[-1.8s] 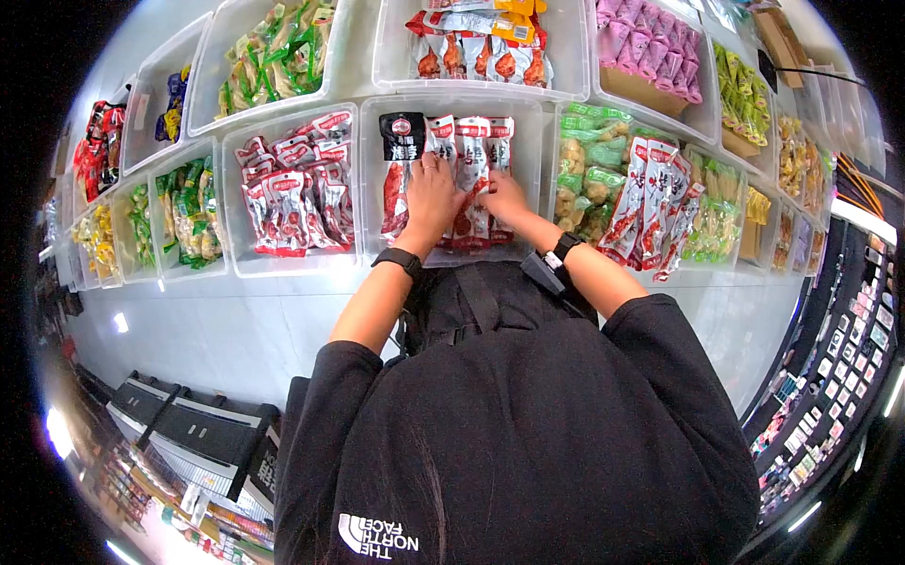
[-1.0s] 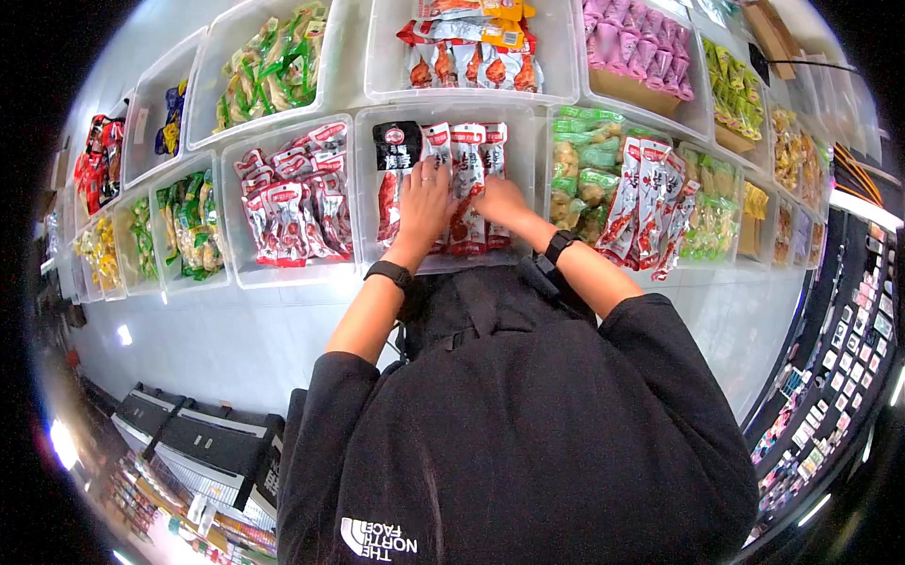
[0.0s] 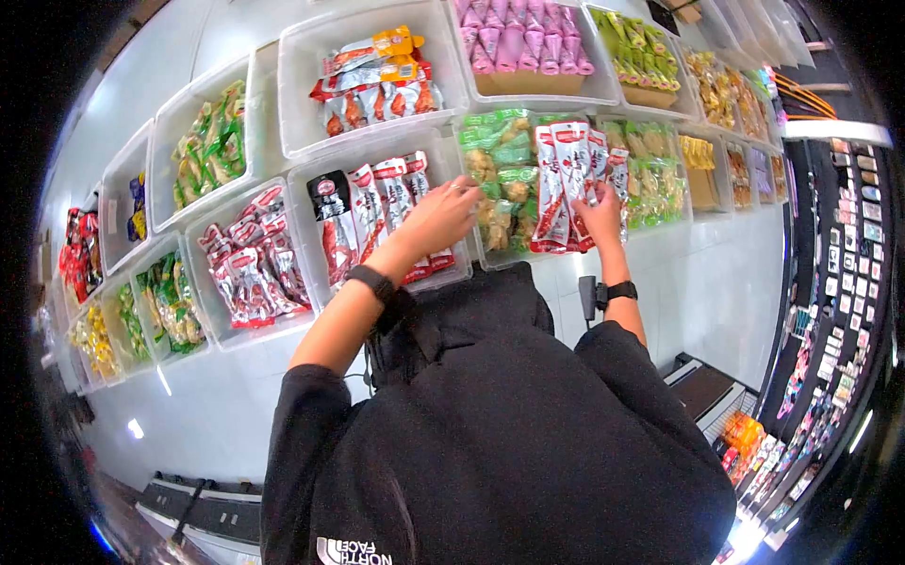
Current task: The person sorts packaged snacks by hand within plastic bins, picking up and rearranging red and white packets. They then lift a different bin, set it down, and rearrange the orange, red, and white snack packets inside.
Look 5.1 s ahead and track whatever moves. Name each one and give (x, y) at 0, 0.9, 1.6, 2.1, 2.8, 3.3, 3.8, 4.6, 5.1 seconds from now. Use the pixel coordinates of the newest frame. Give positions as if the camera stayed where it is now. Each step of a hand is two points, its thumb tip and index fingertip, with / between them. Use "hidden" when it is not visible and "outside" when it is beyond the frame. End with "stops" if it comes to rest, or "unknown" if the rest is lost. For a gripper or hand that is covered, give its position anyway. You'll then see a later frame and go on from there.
red and white snack packet: (574, 184) (420, 213) (410, 198) (415, 197) (426, 196) (426, 196) (426, 196) hidden hidden
red and white snack packet: hidden (599, 187) (599, 187) (599, 187) (599, 187) (615, 192) (593, 189) (424, 209) (426, 210)
left hand: (483, 213)/(487, 195) (419, 202)/(417, 197) (417, 205)/(400, 189) (407, 205)/(402, 188) (423, 231)/(419, 223) (504, 223)/(499, 217) (492, 219)/(489, 215) (414, 215)/(403, 205) (419, 219)/(408, 208)
right hand: (581, 200)/(603, 184) (418, 233)/(434, 201) (433, 248)/(431, 229) (434, 257)/(429, 238) (539, 180)/(541, 175) (593, 196)/(611, 193) (591, 184)/(599, 190) (425, 202)/(437, 199) (437, 231)/(436, 206)

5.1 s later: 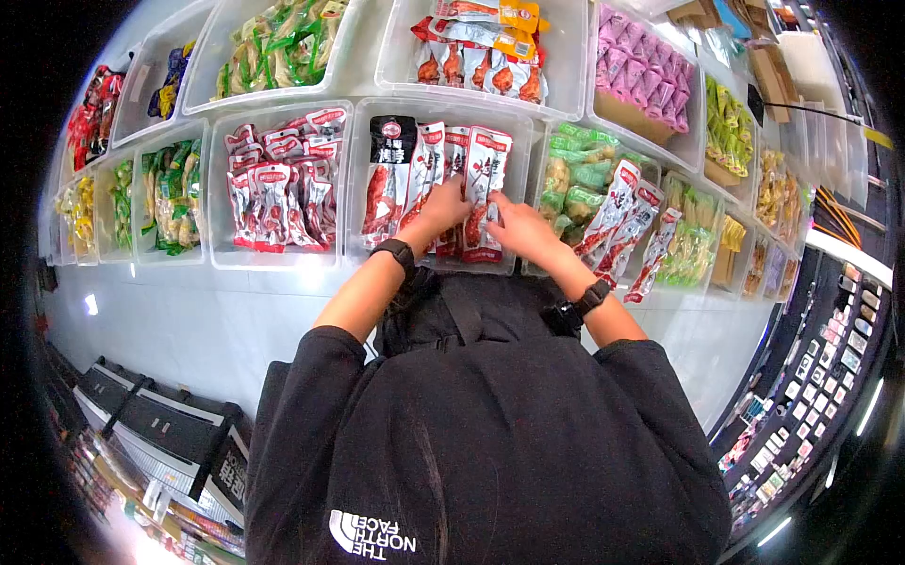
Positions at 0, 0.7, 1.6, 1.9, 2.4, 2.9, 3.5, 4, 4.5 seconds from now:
red and white snack packet: (652, 254) (669, 235) (633, 231) (496, 193) (453, 190) (463, 185) stops
red and white snack packet: (629, 234) (629, 234) (629, 234) (629, 234) (629, 234) (629, 234) (640, 227) (642, 232) (598, 208)
left hand: (470, 198)/(462, 183) (473, 203)/(467, 188) (562, 228)/(558, 218) (483, 184)/(480, 168) (432, 179)/(427, 166) (442, 183)/(443, 167) (446, 186)/(446, 166) (472, 178)/(470, 162) (519, 236)/(514, 216)
right hand: (491, 221)/(497, 194) (652, 241)/(659, 241) (612, 245)/(629, 242) (499, 197)/(503, 187) (465, 199)/(476, 180) (472, 199)/(481, 181) (625, 223)/(638, 222) (627, 234)/(646, 240) (559, 217)/(584, 201)

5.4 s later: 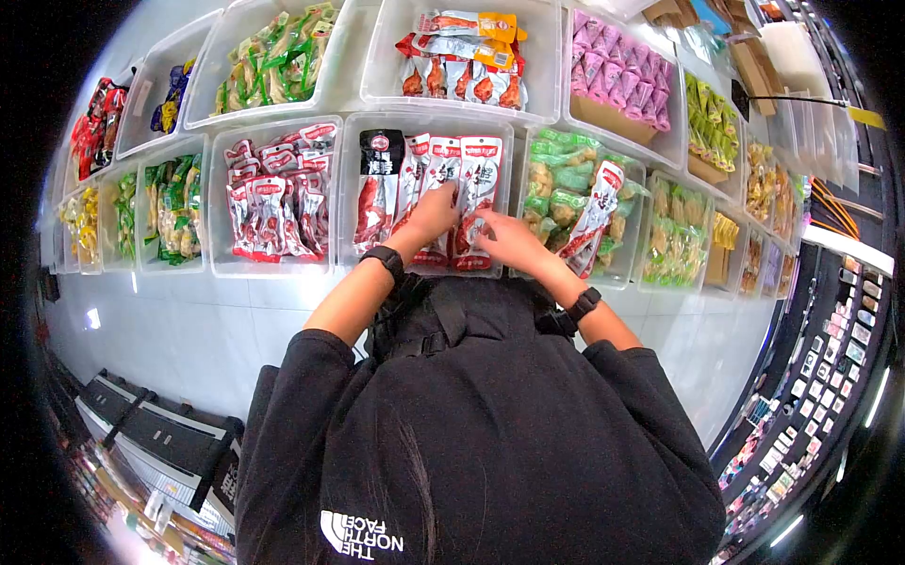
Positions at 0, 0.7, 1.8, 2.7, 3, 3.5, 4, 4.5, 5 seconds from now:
red and white snack packet: (591, 219) (590, 219) (446, 188) (439, 187) (432, 196) stops
small red and white snack packet: hidden hidden (587, 230) (587, 230) (587, 230) (587, 232) (582, 227) (512, 220) (300, 223)
left hand: (456, 202)/(452, 189) (456, 201)/(454, 192) (438, 196)/(433, 185) (420, 199)/(422, 166) (424, 204)/(425, 172) (424, 204)/(425, 175) (410, 212)/(409, 193) (434, 236)/(431, 216) (293, 232)/(291, 223)
right hand: (478, 231)/(475, 207) (586, 217)/(611, 217) (441, 194)/(459, 178) (472, 216)/(469, 201) (594, 220)/(606, 216) (577, 235)/(599, 233) (585, 232)/(601, 231) (504, 219)/(514, 197) (302, 230)/(312, 216)

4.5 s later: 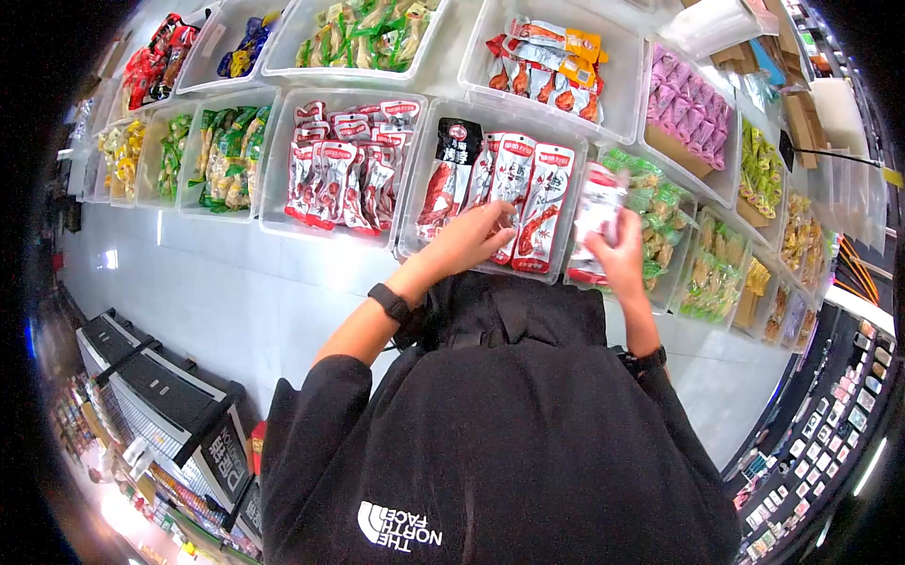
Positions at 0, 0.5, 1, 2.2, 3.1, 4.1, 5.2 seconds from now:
small red and white snack packet: (595, 223) (374, 191) (350, 185) stops
clear plastic bin: (552, 71) (552, 71) (552, 71) (552, 71) (552, 71) (562, 62) (662, 262)
left hand: (510, 228)/(509, 209) (359, 200)/(356, 192) (356, 198)/(335, 182) (473, 169)/(466, 164) (438, 261)/(438, 249) (467, 74)/(470, 59) (581, 285)/(584, 255)
right hand: (578, 225)/(589, 206) (370, 199)/(381, 188) (417, 213)/(412, 202) (516, 223)/(511, 204) (563, 235)/(566, 225) (630, 120)/(643, 116) (694, 360)/(700, 338)

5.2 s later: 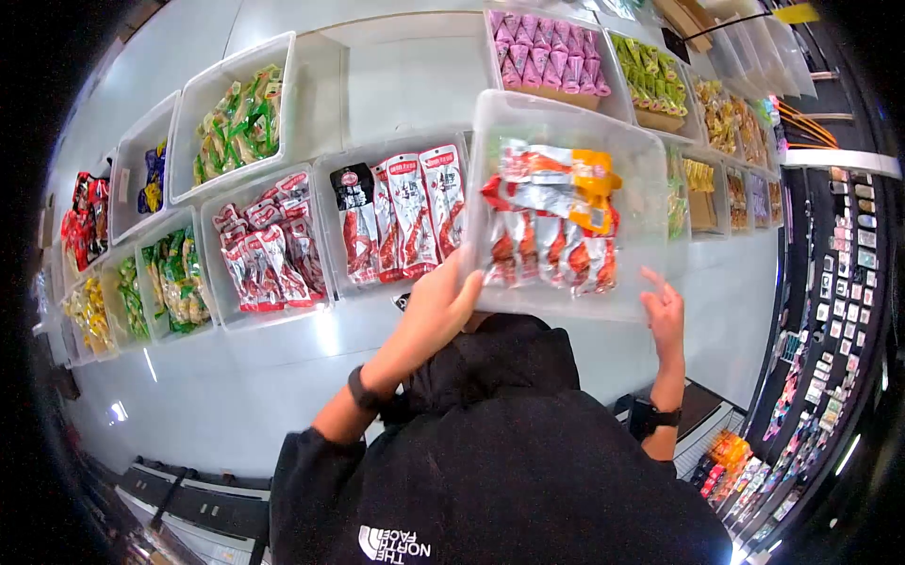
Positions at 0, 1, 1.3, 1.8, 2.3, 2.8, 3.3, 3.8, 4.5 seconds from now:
clear plastic bin: (563, 209) (577, 195) (588, 192) stops
orange and silver snack packets: (557, 164) (557, 164) (557, 164) (566, 148) (564, 146) (583, 139) (586, 144) (646, 158) (620, 175)
orange and silver snack packet: (559, 205) (559, 205) (559, 205) (569, 181) (570, 175) (590, 148) (605, 136) (576, 168) (598, 229)
left hand: (482, 267)/(478, 238) (467, 246)/(470, 235) (577, 182)/(591, 152) (559, 175)/(576, 149) (559, 170)/(577, 142) (586, 161)/(579, 138) (632, 184)/(617, 164) (600, 177)/(585, 154) (621, 195)/(640, 188)
right hand: (646, 285)/(645, 261) (658, 229)/(659, 214) (638, 188)/(639, 166) (639, 203)/(642, 181) (634, 201)/(636, 180) (630, 195)/(632, 176) (621, 201)/(613, 165) (666, 193)/(664, 176) (644, 228)/(634, 196)

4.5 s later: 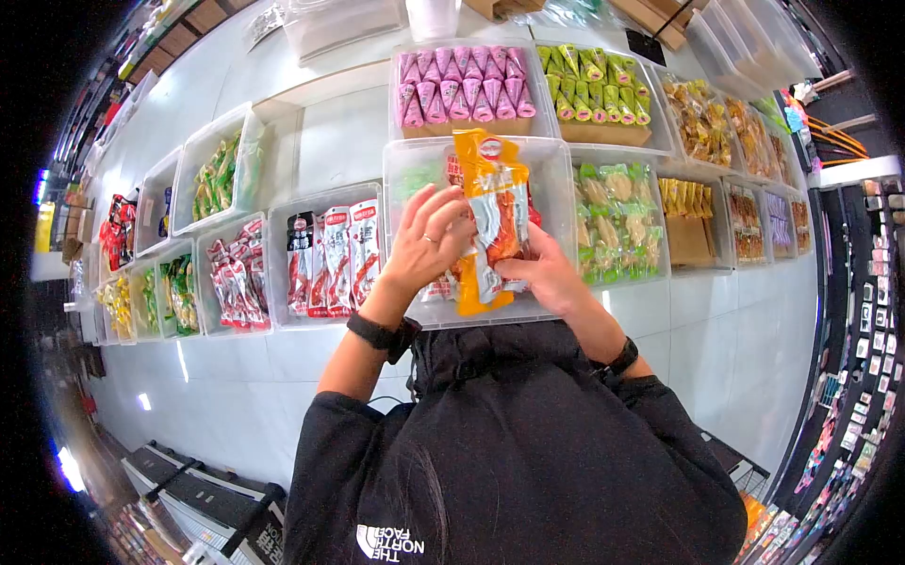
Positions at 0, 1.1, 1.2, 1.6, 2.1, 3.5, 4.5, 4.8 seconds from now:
orange and silver snack packets: (496, 202) (553, 269) (552, 300) (626, 271) (497, 243) (598, 239) (599, 222) (599, 222)
orange and silver snack packet: (475, 268) (479, 321) (504, 334) (574, 305) (452, 242) (579, 235) (583, 220) (583, 220)
orange and silver snack packet: (508, 200) (508, 200) (508, 200) (508, 200) (508, 200) (501, 198) (601, 304) (605, 295)
left hand: (464, 226)/(472, 214) (477, 328)/(498, 296) (520, 329)/(544, 298) (559, 255)/(547, 217) (477, 266)/(443, 234) (471, 236)/(470, 221) (547, 266)/(560, 262) (532, 237)/(541, 226)
right hand: (494, 262)/(490, 224) (581, 320)/(576, 288) (599, 331)/(586, 303) (648, 301)/(628, 274) (508, 303)/(496, 269) (585, 248)/(607, 235) (631, 257)/(597, 248) (616, 282)/(614, 263)

